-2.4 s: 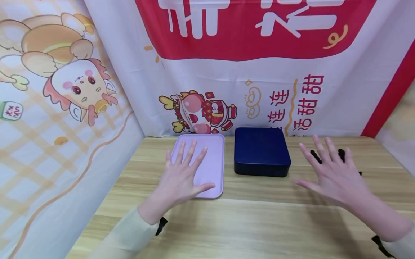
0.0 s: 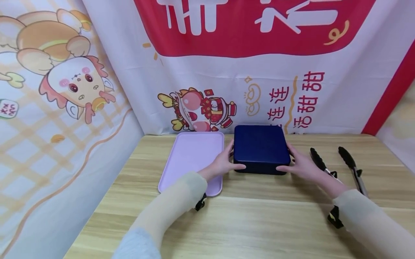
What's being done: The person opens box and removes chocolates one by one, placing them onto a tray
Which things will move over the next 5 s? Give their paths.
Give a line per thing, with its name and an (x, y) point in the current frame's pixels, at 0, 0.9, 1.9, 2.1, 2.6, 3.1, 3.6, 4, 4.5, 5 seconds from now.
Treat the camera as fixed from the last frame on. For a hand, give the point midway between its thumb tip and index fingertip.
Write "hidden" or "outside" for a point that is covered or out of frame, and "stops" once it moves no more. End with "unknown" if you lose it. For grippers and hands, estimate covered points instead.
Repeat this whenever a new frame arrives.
dark blue square box lid: (261, 144) (261, 145) (260, 145) (260, 145) (260, 144) (261, 144) (260, 141) (262, 141) (264, 141) (267, 153)
left hand: (236, 151) (235, 153) (235, 153) (235, 153) (235, 153) (235, 152) (235, 150) (234, 147) (234, 149) (235, 160)
right hand: (278, 153) (277, 154) (276, 153) (277, 153) (278, 153) (278, 150) (279, 146) (282, 145) (286, 146) (292, 156)

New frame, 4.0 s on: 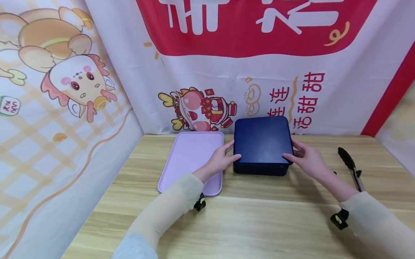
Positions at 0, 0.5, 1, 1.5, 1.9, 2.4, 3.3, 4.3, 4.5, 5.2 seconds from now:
dark blue square box lid: (263, 140) (265, 141) (267, 153) (269, 168) (269, 184) (269, 199) (267, 206) stops
left hand: (235, 147) (235, 149) (235, 159) (234, 175) (232, 188) (231, 201) (231, 203) (231, 204) (231, 203) (229, 183)
right hand: (282, 144) (286, 146) (292, 156) (296, 171) (295, 184) (295, 200) (290, 205) (291, 207) (291, 205) (293, 187)

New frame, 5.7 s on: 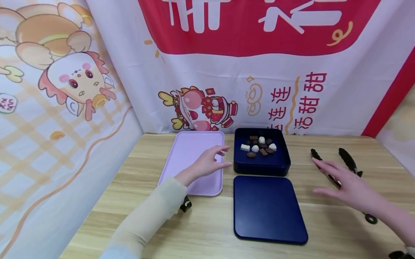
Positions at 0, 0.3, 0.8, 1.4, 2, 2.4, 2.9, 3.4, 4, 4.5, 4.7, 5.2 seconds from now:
metal tongs with black tips: (348, 176) (348, 176) (348, 176) (347, 178) (347, 177) (347, 172) (342, 153) (322, 138) (298, 141) (283, 147) (280, 149) (278, 149)
left hand: (228, 155) (231, 145) (237, 147) (237, 152) stops
right hand: (309, 175) (319, 171) (334, 172) (346, 173) (345, 180) (342, 179) (342, 156) (326, 141) (299, 142) (284, 146) (282, 147) (279, 148)

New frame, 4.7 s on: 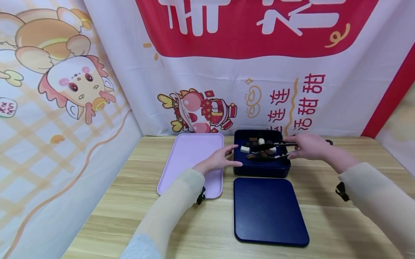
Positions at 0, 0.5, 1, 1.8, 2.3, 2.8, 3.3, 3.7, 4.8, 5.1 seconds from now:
metal tongs with black tips: (279, 150) (277, 151) (278, 150) (288, 143) (288, 135) (277, 132) (263, 134) (248, 133) (219, 139) (215, 139)
brown oval chocolate: (251, 156) (252, 157) (251, 155) (255, 146) (255, 139) (244, 136) (232, 139) (219, 137) (196, 145) (192, 144)
right hand: (281, 149) (279, 149) (279, 149) (288, 143) (288, 136) (278, 131) (264, 134) (247, 132) (218, 138) (213, 139)

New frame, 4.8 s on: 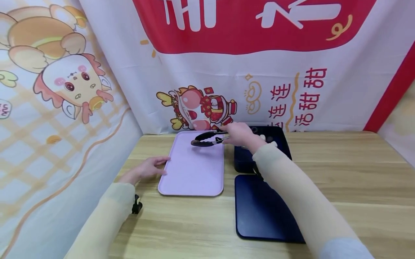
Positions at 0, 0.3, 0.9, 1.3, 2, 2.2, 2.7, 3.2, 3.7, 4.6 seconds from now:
metal tongs with black tips: (219, 137) (214, 136) (209, 140) (208, 140) (225, 129) (234, 129) (259, 128) (278, 136) (289, 143) (276, 145)
brown oval chocolate: (195, 142) (192, 141) (187, 144) stops
right hand: (218, 136) (212, 136) (207, 139) (206, 140) (224, 128) (232, 127) (258, 126) (279, 135) (287, 143) (272, 144)

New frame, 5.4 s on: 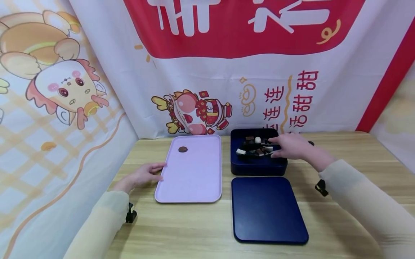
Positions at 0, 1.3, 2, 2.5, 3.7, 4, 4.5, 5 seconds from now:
metal tongs with black tips: (270, 147) (277, 139) (269, 129) (250, 131) (222, 139) (220, 139) (218, 141) (217, 141)
white rectangular chocolate: (241, 152) (246, 142) (236, 132) (220, 135) (199, 143) (197, 143) stops
right hand: (266, 148) (276, 139) (268, 130) (251, 131) (223, 138) (219, 139) (217, 141) (216, 141)

